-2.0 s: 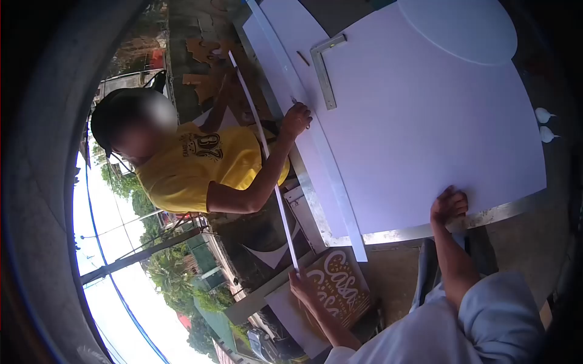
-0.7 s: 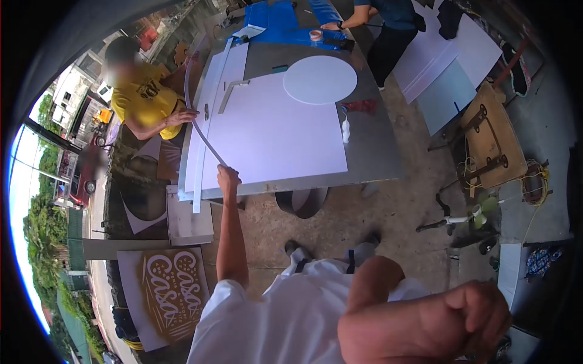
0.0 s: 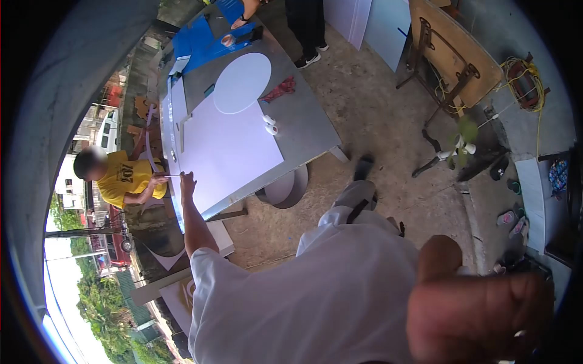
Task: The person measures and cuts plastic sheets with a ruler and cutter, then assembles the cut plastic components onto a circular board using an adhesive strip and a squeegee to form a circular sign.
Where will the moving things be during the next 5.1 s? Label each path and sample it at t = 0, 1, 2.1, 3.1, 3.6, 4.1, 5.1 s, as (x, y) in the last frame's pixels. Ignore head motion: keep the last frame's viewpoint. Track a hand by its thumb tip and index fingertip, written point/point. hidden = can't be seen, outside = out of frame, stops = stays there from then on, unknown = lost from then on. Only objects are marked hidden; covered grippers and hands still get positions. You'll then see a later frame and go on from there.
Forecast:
round white plastic disc: (242, 83) (242, 83) (242, 83) (242, 83) (235, 75) (228, 68) (259, 41)
long flexible white plastic strip: (150, 157) (176, 130) stops
left hand: (195, 178)/(189, 167) (352, 92)/(351, 93) (330, 85)/(331, 89) (259, 83)/(263, 85) (245, 79)/(249, 81) (244, 68)/(247, 72) (282, 33)/(286, 39)

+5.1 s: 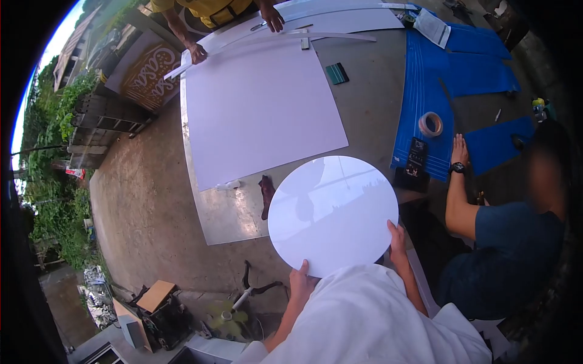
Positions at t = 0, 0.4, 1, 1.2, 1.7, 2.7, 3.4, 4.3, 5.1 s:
round white plastic disc: (333, 215) (328, 213) (325, 195) (321, 183) (322, 173) (331, 192) (329, 198) (326, 195) (324, 195)
left hand: (307, 261)/(306, 256) (306, 257)/(306, 253) (302, 237)/(302, 232) (300, 229)/(300, 224) (302, 222)/(302, 218) (299, 227)/(299, 219) (297, 229)/(297, 222) (300, 226)/(301, 219) (299, 225)/(300, 217)
right hand: (389, 221)/(385, 219) (388, 216)/(384, 214) (387, 195)/(382, 194) (385, 188)/(380, 186) (385, 181)/(381, 181) (385, 189)/(378, 188) (384, 194)/(377, 192) (384, 185)/(379, 182) (377, 187)/(375, 183)

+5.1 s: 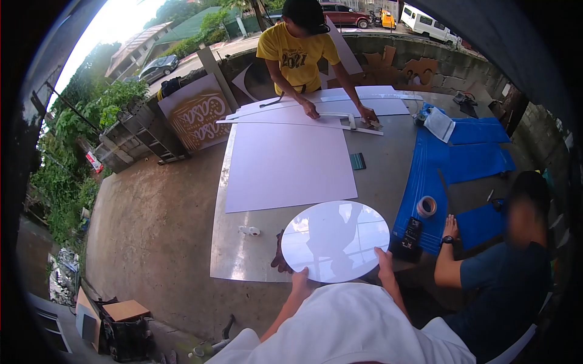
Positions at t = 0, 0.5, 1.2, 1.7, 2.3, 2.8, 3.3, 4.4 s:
round white plastic disc: (335, 241) (336, 246) (342, 250) (337, 211) (318, 174) (317, 174) stops
left hand: (308, 267)/(309, 264) (307, 273)/(310, 272) (308, 269)/(307, 263) (307, 234)/(307, 231) (307, 217)/(299, 211) unknown
right hand: (376, 248)/(375, 246) (376, 256)/(375, 254) (380, 257)/(382, 255) (366, 221)/(370, 220) (348, 203)/(359, 194) (337, 146)/(347, 133) (331, 114)/(332, 107) (324, 128)/(327, 117)

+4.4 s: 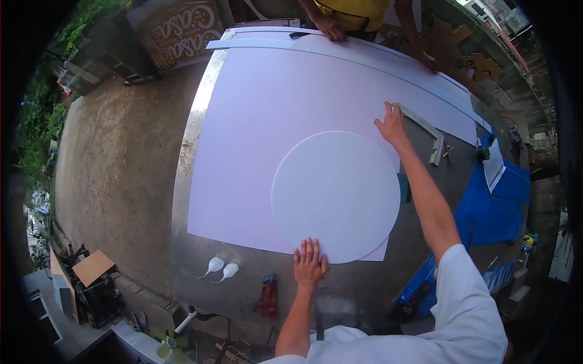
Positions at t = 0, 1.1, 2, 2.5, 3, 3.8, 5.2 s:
long flexible white plastic strip: (357, 42) (357, 42) (357, 42) (357, 42) (357, 42) (298, 250) (341, 207)
right hand: (377, 120)/(388, 103) (359, 231)/(373, 221) unknown

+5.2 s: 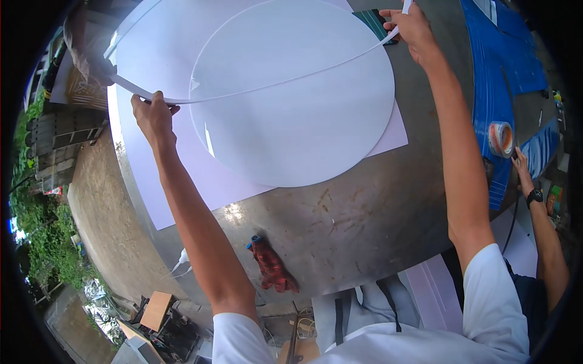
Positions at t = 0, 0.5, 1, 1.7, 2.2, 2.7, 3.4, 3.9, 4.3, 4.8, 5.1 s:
long flexible white plastic strip: (278, 86) (287, 141) (317, 212) (329, 190) (322, 197) (316, 205) (311, 201) (318, 207) (323, 197) outside outside
left hand: (159, 91)/(143, 92) (161, 118)/(143, 110) (218, 179)/(203, 161) (179, 107)/(173, 84) (185, 103)/(184, 74) (185, 101)/(183, 73) (177, 105)/(179, 71) (186, 87)/(184, 66) (175, 79)/(168, 63) (150, 104)/(159, 93) (161, 95)/(169, 88)
right hand: (397, 16)/(400, 7) (404, 44)/(408, 17) (408, 94)/(418, 71) (394, 34)/(381, 15) (392, 34)/(383, 20) (387, 26)/(375, 13) (367, 13)/(355, 1) (363, 13)/(352, 1) (362, 14)/outside (415, 32)/(394, 24) (382, 30)/(382, 25)

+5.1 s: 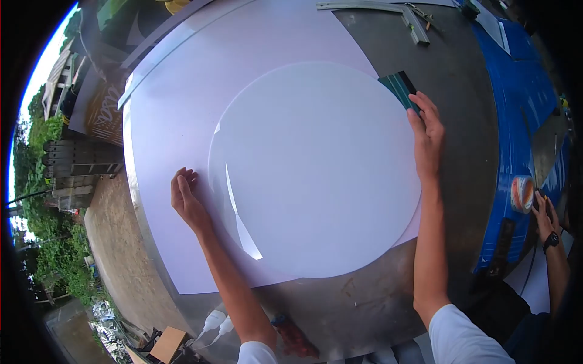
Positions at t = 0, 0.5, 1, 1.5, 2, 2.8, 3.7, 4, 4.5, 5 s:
green squeegee with black edge: (400, 89) (393, 95) (384, 97) (374, 116) (368, 115) (368, 114) (367, 114) (366, 112) (360, 113) (368, 128)
metal L-shaped try square: (392, 8) (392, 8) (392, 8) (395, 10) (398, 9) outside outside outside (425, 35) (456, 36)
left hand: (177, 178)/(186, 168) (198, 176)/(193, 169) (241, 107)/(235, 100) (341, 10)/outside (355, 18)/(341, 9) outside outside outside (365, 52)/(371, 43) (437, 60)/(437, 44)
right hand: (413, 108)/(411, 97) (403, 118)/(412, 102) (419, 119)/(422, 104) (422, 110)/(423, 98) (414, 110)/(417, 98) (419, 109)/(423, 96) (417, 111)/(423, 98) (420, 112)/(426, 99) (413, 115)/(418, 101) (409, 117)/(414, 103)

